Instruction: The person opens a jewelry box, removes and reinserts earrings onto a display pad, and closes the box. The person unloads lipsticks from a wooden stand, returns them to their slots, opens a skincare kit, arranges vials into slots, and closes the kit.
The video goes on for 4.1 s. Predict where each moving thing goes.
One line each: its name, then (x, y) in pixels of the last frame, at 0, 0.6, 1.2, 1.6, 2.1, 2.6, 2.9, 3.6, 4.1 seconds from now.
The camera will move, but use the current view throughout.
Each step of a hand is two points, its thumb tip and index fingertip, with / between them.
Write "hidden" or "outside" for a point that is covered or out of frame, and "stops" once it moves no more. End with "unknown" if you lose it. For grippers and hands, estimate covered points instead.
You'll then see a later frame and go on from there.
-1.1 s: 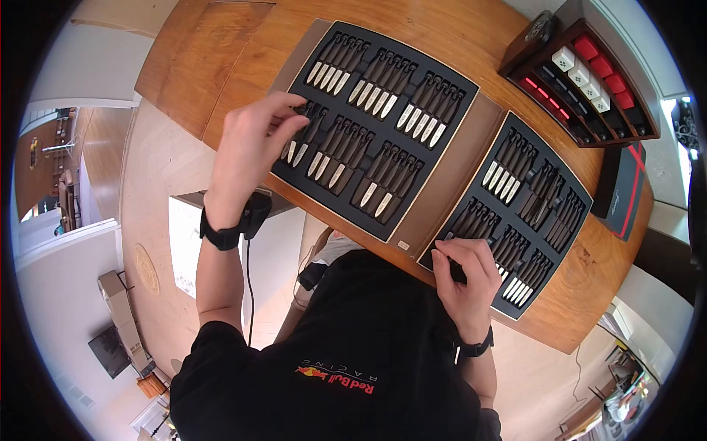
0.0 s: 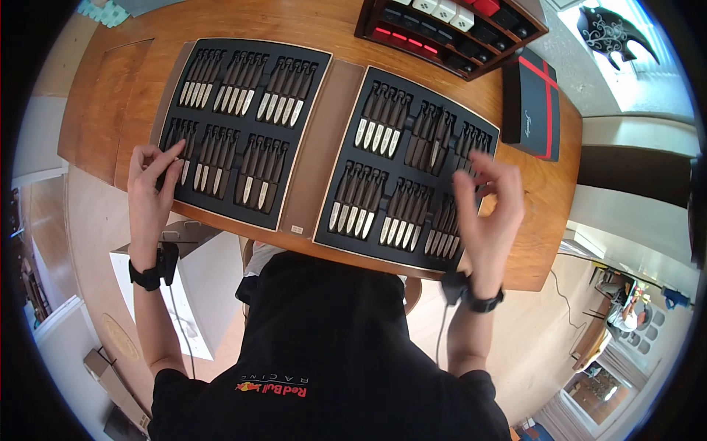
dark brown vial with silver tip: (437, 139) (424, 140) (251, 182) (171, 144) (171, 151) (172, 150) (171, 150) (172, 154) (173, 156)
left hand: (175, 164)/(177, 142) (313, 235)/(311, 209) (243, 191)/(233, 181) (168, 153)/(165, 150) (170, 157)/(169, 137) (167, 172)/(177, 137) (167, 175)/(174, 139) (181, 166)/(178, 141) (147, 146)/(149, 155)
right hand: (455, 177)/(465, 162) (425, 170)/(428, 150) (266, 239)/(258, 223) (274, 237)/(267, 223) (275, 237)/(268, 226) (275, 236)/(268, 225) (276, 236)/(269, 226) (331, 239)/(327, 209) (439, 208)/(483, 183)

